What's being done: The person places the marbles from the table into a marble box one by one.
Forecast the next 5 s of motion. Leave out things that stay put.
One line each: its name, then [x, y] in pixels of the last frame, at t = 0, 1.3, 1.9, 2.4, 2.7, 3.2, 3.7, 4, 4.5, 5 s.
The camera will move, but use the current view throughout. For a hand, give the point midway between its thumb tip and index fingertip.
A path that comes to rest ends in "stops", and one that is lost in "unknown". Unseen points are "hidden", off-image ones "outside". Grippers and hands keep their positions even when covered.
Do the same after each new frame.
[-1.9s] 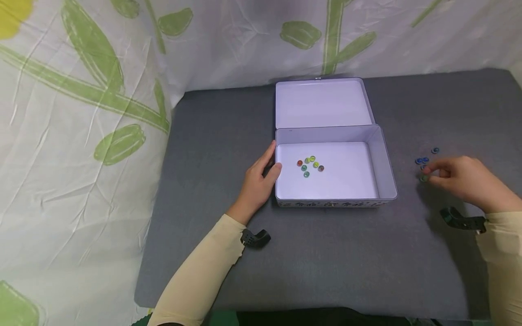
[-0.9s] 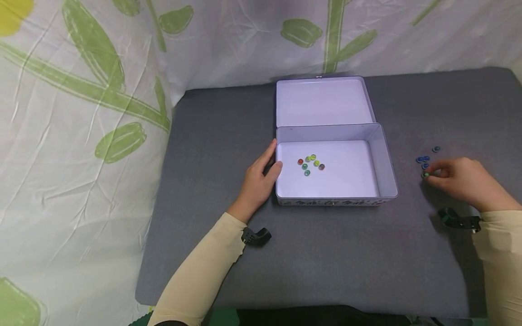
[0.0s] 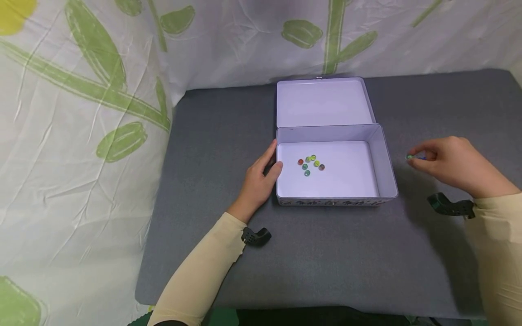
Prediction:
green glass marble: [409, 158] [351, 137] [319, 144] [313, 161] [314, 165] [312, 167] stops
right hand: [401, 158] [346, 140] [315, 146] [310, 160] [310, 167] [308, 170] [309, 170] [309, 169] [309, 164] [314, 151]

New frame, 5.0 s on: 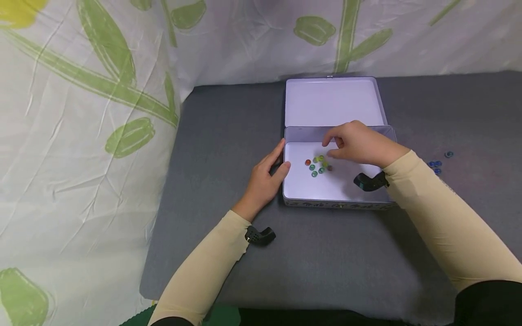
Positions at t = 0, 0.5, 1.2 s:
right hand: [323, 152] [346, 143] [404, 137]

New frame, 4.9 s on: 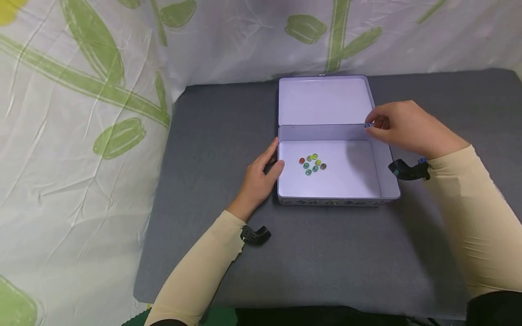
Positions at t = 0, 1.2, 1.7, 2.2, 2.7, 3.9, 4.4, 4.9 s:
blue glass marble: [368, 125] [315, 152] [314, 158] [314, 165] stops
right hand: [361, 130] [312, 154] [310, 160] [310, 160] [310, 159] [358, 138] [401, 137] [422, 150]

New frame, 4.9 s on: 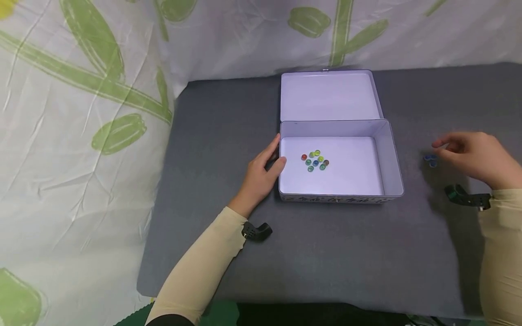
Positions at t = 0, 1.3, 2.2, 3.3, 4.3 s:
blue glass marble: [433, 157] [436, 155] [415, 134] [364, 120] [318, 135]
right hand: [428, 148] [432, 153] [407, 136] [359, 123] [314, 139]

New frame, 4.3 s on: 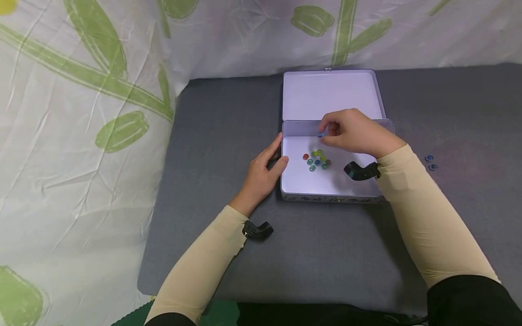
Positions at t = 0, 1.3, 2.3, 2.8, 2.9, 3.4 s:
blue glass marble: [321, 135] [319, 152] [316, 161] stops
right hand: [317, 139] [314, 155] [315, 146] [316, 141] [316, 140] [316, 134]

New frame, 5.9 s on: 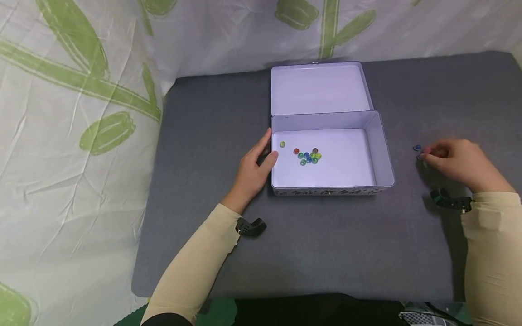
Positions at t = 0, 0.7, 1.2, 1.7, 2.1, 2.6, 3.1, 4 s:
blue glass marble: [421, 157] [416, 157] [409, 146] [397, 130] [376, 118] [344, 115] [314, 119] [298, 130]
right hand: [417, 156] [411, 159] [403, 146] [391, 131] [371, 121] [340, 120] [310, 124] [295, 134]

